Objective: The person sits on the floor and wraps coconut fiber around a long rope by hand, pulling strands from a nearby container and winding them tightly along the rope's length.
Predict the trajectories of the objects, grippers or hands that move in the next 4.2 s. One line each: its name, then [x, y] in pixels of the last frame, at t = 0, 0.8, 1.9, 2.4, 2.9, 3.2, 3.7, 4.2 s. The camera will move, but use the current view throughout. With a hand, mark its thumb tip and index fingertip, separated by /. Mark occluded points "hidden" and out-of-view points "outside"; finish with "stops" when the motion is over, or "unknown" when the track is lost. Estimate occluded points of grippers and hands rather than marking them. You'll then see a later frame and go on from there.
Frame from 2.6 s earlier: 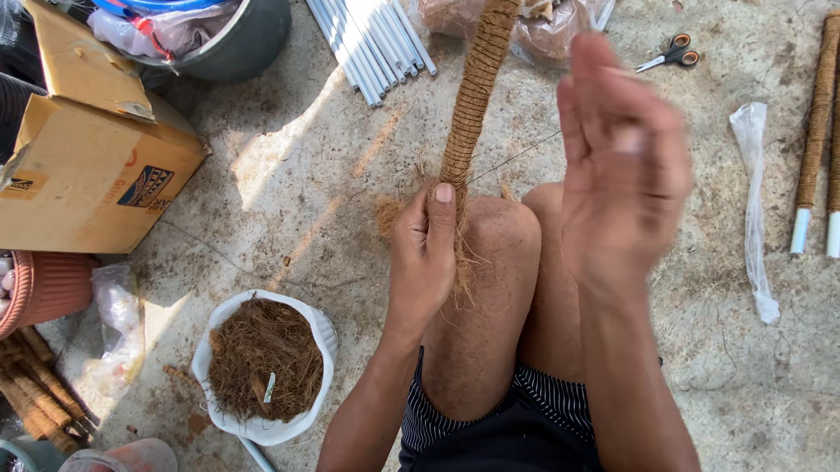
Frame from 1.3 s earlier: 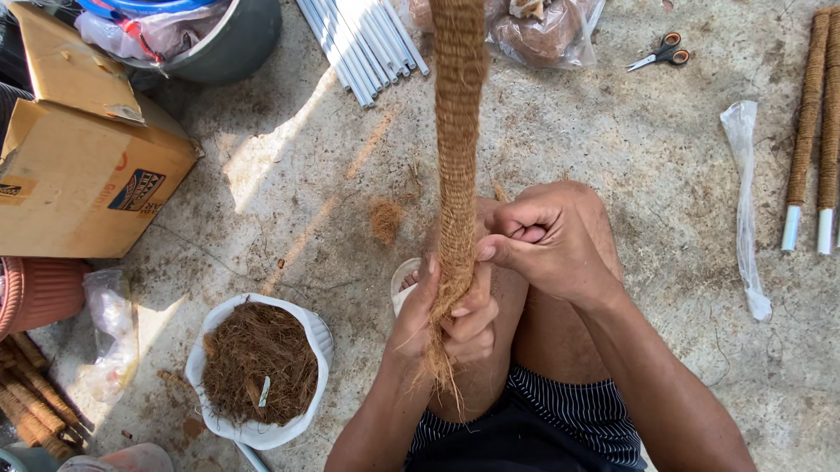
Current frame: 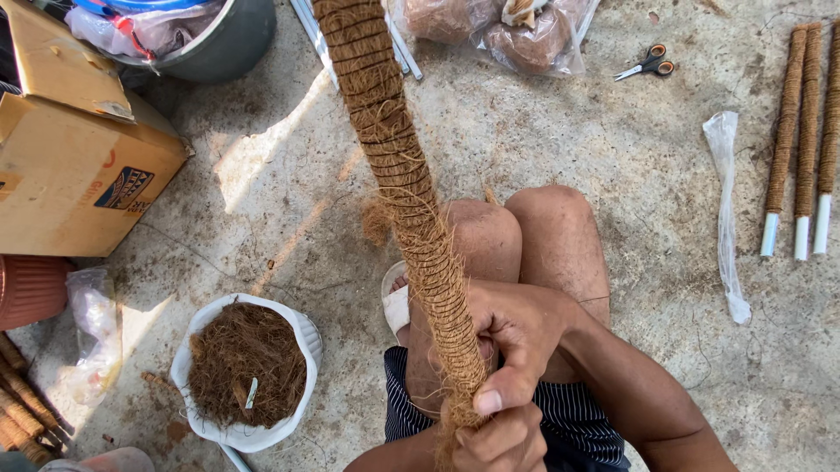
coconut fiber wrapped pole: [400, 177] [358, 175] [509, 110] [458, 111] [529, 129] [604, 172] [494, 120] [465, 122]
thin black thread: [588, 300] hidden hidden hidden hidden hidden hidden [464, 222]
left hand: [464, 358]/[484, 405] [456, 334]/[471, 414] [437, 251]/[443, 244] [412, 242]/[436, 231] [425, 280]/[460, 314] [446, 306]/[471, 348] [423, 249]/[452, 273] [405, 249]/[449, 288]
right hand: [484, 408]/[503, 361] [455, 392]/[445, 369] [447, 234]/[479, 261] [460, 243]/[506, 280] [461, 302]/[483, 298] [469, 339]/[467, 322] [460, 241]/[483, 276] [470, 231]/[484, 284]

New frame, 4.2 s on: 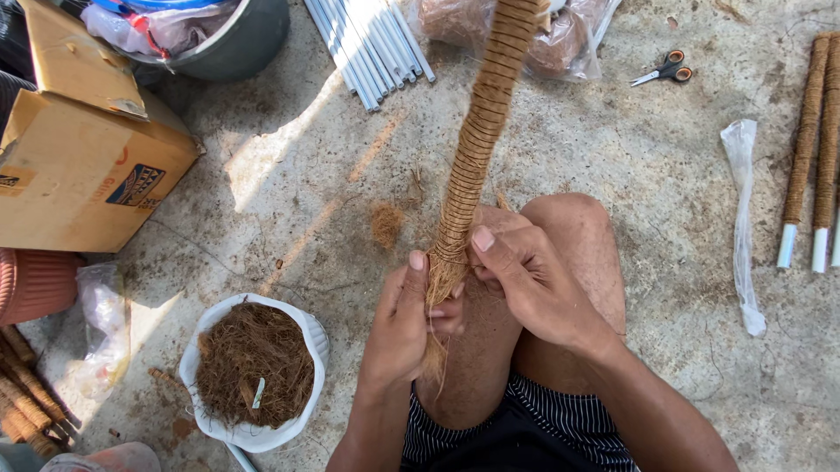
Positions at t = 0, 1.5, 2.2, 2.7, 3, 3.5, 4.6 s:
coconut fiber wrapped pole: [482, 125] [510, 118] [491, 117] [507, 118] [438, 108] [538, 55] [449, 101]
thin black thread: [478, 226] hidden [484, 228] [471, 230] [463, 232] [542, 281] hidden
left hand: [416, 251]/[460, 291] [467, 254]/[455, 231] [441, 265]/[472, 237] [450, 250]/[478, 251] [417, 236]/[439, 265] [458, 254]/[472, 238] [429, 255]/[462, 273]
right hand: [484, 235]/[496, 289] [453, 233]/[455, 251] [473, 251]/[474, 275] [480, 256]/[475, 263] [539, 278]/[523, 279] [620, 316]/[609, 342] unknown

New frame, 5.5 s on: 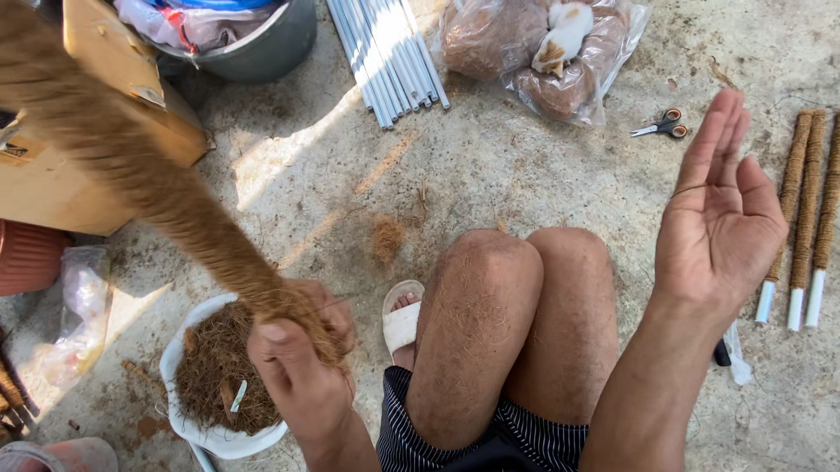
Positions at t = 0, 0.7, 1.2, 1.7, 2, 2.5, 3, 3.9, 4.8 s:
coconut fiber wrapped pole: [151, 184] [416, 118] [423, 139] [455, 141] [418, 135] [442, 142] [389, 148] [530, 201] [764, 430]
thin black thread: hidden hidden [480, 260] [583, 289] [564, 277] [531, 256] [470, 247] [593, 292] [508, 321]
left hand: [300, 322]/[341, 317] [400, 223]/[433, 246] [403, 243]/[440, 269] [420, 248]/[454, 271] [402, 242]/[436, 269] [436, 258]/[469, 269] [410, 267]/[447, 287] [482, 357]/[492, 424] [626, 444]/[659, 404]
right hand: [733, 156]/[715, 117] [543, 262]/[538, 271] [511, 267]/[552, 301] [533, 358]/[560, 374] [512, 323]/[527, 352] [504, 261]/[492, 223] [521, 229]/[531, 267] [472, 337]/[475, 317] [563, 373]/[503, 365]

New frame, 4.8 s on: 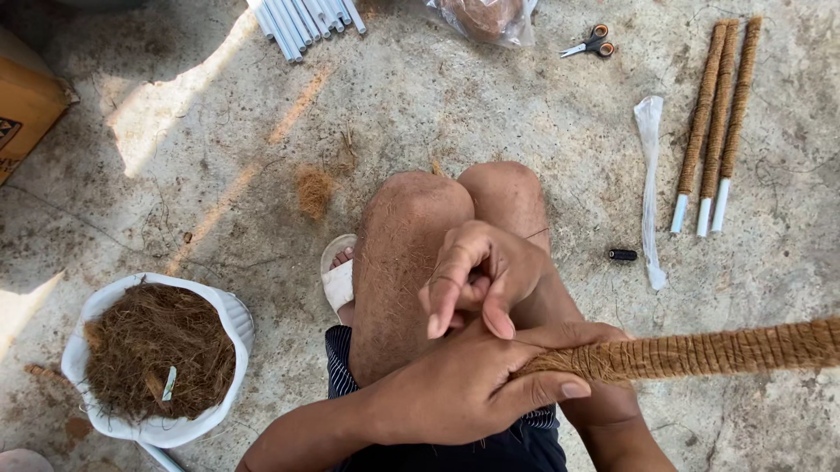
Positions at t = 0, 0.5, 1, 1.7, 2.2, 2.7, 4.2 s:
coconut fiber wrapped pole: [702, 353] [549, 148] [445, 121] [479, 131] [399, 104] [318, 114] [274, 67]
thin black thread: [450, 279] [430, 231] [470, 215] [529, 224] [511, 222] [531, 220] [472, 260]
left hand: [578, 390]/[604, 338] [443, 320]/[521, 363] [397, 290]/[466, 329] [395, 298]/[438, 344] [379, 245]/[409, 222] [423, 269]/[446, 247] [310, 215]/[344, 210]
right hand: [511, 326]/[450, 327] [428, 268]/[406, 262] [499, 285]/[425, 235] [477, 264]/[519, 278] [467, 235]/[507, 272] [483, 233]/[517, 264] [585, 321]/[530, 326]

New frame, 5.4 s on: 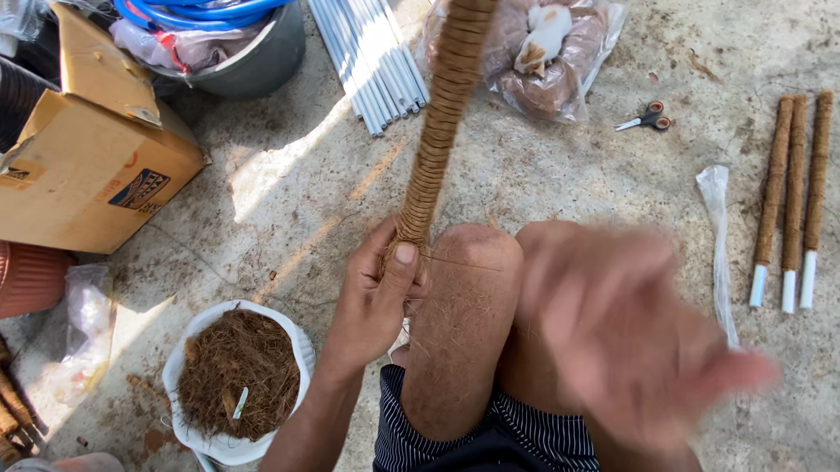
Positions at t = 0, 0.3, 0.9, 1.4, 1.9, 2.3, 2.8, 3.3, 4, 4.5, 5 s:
coconut fiber wrapped pole: [440, 125] [377, 123] [414, 119] [484, 142] [527, 143] [513, 122] [472, 126] [503, 140] [526, 123] [530, 114] [489, 134]
thin black thread: [466, 264] [543, 284] [483, 238] [533, 233] [544, 229] [531, 209] [536, 200] [535, 214] [544, 188] [535, 195] [544, 202]
left hand: [409, 244]/[433, 239] [376, 235]/[412, 235] [435, 236]/[445, 212] [404, 255]/[468, 304] [405, 228]/[488, 265] [447, 249]/[456, 229] [416, 241]/[459, 267] [422, 244]/[492, 268] [444, 237]/[449, 229] [469, 239]/[457, 220] [442, 252]/[460, 248]
right hand: [529, 470]/[542, 470] [520, 401]/[543, 420] [554, 215]/[518, 192] [462, 261]/[471, 248] [472, 270]/[485, 273] [474, 212]/[477, 231] [490, 191]/[466, 212] [471, 244]/[473, 257] [503, 201]/[492, 222] [483, 202]/[465, 205] [504, 197]/[496, 246]

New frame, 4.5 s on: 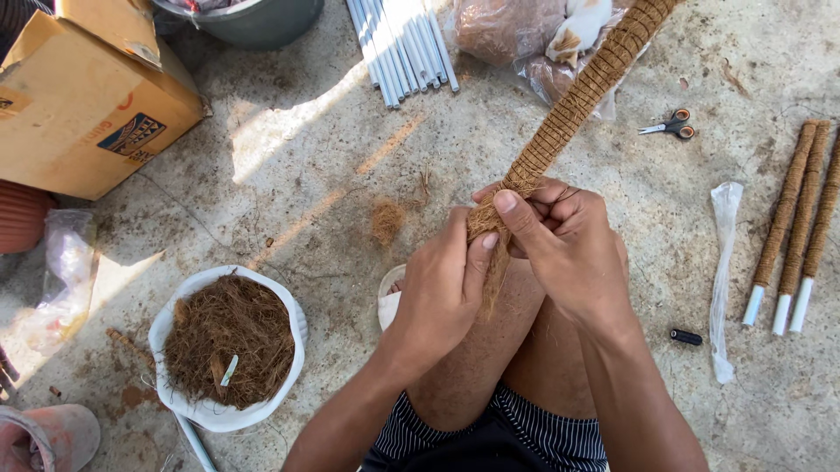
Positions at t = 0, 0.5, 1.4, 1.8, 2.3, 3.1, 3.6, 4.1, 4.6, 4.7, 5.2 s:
coconut fiber wrapped pole: [574, 108] [524, 124] [570, 137] [613, 127] [622, 126] [594, 122] [536, 112] [530, 100] [524, 124] [512, 124] [561, 163]
thin black thread: [566, 194] [581, 203] [575, 203] [594, 189] [605, 181] [601, 184] [599, 185] [557, 189] [613, 222] [618, 228] [586, 230]
left hand: [491, 232]/[477, 210] [460, 243]/[475, 240] [459, 244]/[505, 232] [465, 275]/[461, 245] [464, 287]/[450, 262] [501, 213]/[499, 201] [494, 196]/[504, 208] [484, 188]/[489, 228] [467, 219]/[500, 258] [456, 217]/[487, 273] [469, 256]/[503, 310]
right hand: [510, 195]/[488, 197] [540, 192]/[523, 243] [514, 234]/[492, 235] [546, 203]/[522, 203] [563, 187]/[534, 206] [540, 181]/[504, 173] [560, 165]/[550, 138] [651, 192]/[654, 127] [519, 218]/[575, 269] [519, 224]/[579, 278] [518, 280]/[510, 260]

